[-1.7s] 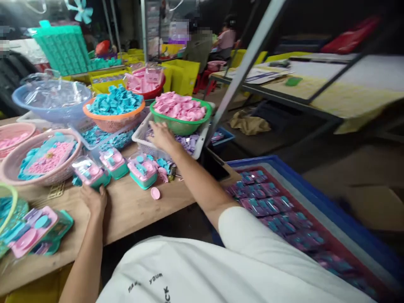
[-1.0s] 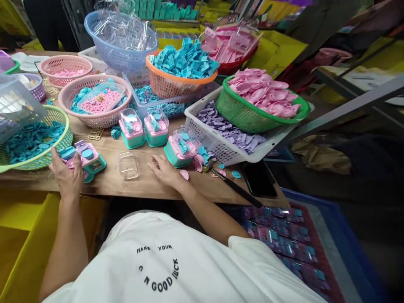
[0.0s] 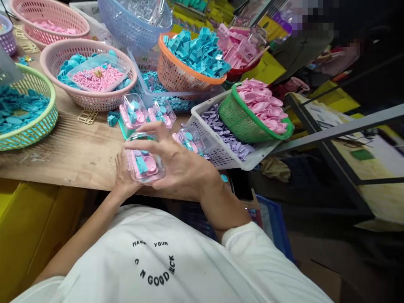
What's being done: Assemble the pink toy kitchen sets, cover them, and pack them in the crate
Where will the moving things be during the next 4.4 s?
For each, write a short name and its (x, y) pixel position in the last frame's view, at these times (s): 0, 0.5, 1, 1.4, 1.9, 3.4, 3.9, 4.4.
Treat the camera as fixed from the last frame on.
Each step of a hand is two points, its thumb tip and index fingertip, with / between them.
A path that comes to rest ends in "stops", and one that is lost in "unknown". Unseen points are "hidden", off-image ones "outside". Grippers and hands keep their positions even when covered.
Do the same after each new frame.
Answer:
pink and teal toy kitchen set: (188, 141) (188, 141) (188, 141) (188, 141) (188, 141) hidden (355, 291) (304, 270)
pink and teal toy kitchen set: (145, 164) (147, 165) (148, 164) (148, 164) (149, 165) hidden hidden (171, 143)
clear plastic cover: (145, 157) (142, 161) (143, 160) (142, 160) (142, 162) hidden hidden (172, 125)
left hand: (149, 174)/(127, 145) (156, 175)/(132, 149) stops
right hand: (146, 182)/(128, 148) (144, 184)/(120, 154) stops

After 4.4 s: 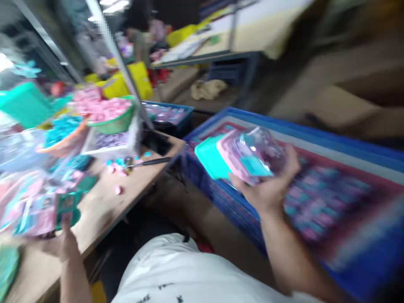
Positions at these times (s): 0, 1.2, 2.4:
pink and teal toy kitchen set: (240, 156) (93, 220) (97, 206)
pink and teal toy kitchen set: (47, 215) (32, 278) (24, 282)
clear plastic cover: (25, 215) (22, 275) (15, 278)
left hand: (77, 205)/(53, 201) (47, 267)/outside (48, 270)/(5, 302)
right hand: (220, 173)/(275, 142) (88, 231)/(79, 205) (90, 228)/(91, 192)

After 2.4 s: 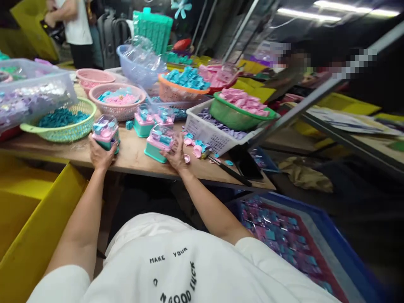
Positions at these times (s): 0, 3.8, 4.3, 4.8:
pink and teal toy kitchen set: (160, 144) (287, 197) (289, 192) (289, 192)
pink and teal toy kitchen set: (105, 135) hidden (295, 157) (321, 199)
clear plastic cover: (105, 127) hidden (305, 143) (345, 198)
right hand: (161, 151)/(180, 132) (283, 198)/(296, 199) (338, 196)/(335, 197) outside

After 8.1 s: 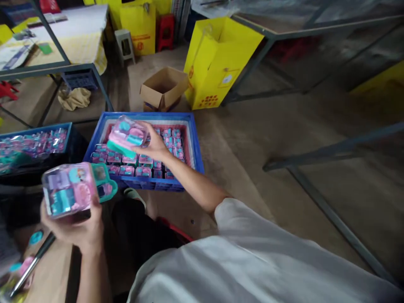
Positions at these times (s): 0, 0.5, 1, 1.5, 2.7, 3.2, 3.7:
pink and teal toy kitchen set: (77, 189) (108, 160) (124, 141) (151, 134) hidden hidden hidden
pink and teal toy kitchen set: (128, 136) (134, 145) (136, 139) (136, 139) hidden hidden hidden
left hand: (99, 195)/(56, 192) (115, 163)/(95, 160) (132, 147)/(116, 138) (154, 144)/(153, 129) (127, 162)/(124, 153) unknown
right hand: (131, 150)/(135, 122) (137, 151)/(136, 140) (141, 136)/(138, 130) (155, 133)/(156, 128) unknown

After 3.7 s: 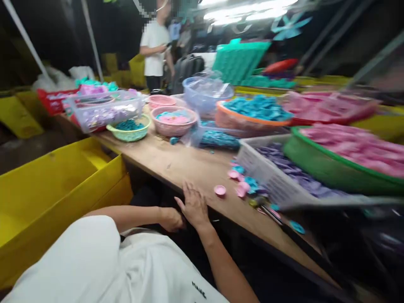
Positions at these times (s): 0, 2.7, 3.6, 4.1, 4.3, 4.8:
pink-topped teal toy base: hidden hidden hidden (133, 148) (153, 148) hidden
pink-topped teal toy base: hidden hidden (76, 171) (152, 142) (170, 153) hidden
left hand: (196, 219)/(197, 210) (89, 210)/(90, 204) unknown
right hand: (176, 197)/(181, 185) (98, 200)/(99, 198) (71, 172)/(71, 167) (152, 149)/(154, 135) (172, 156)/(171, 148) (73, 180)/(75, 176)

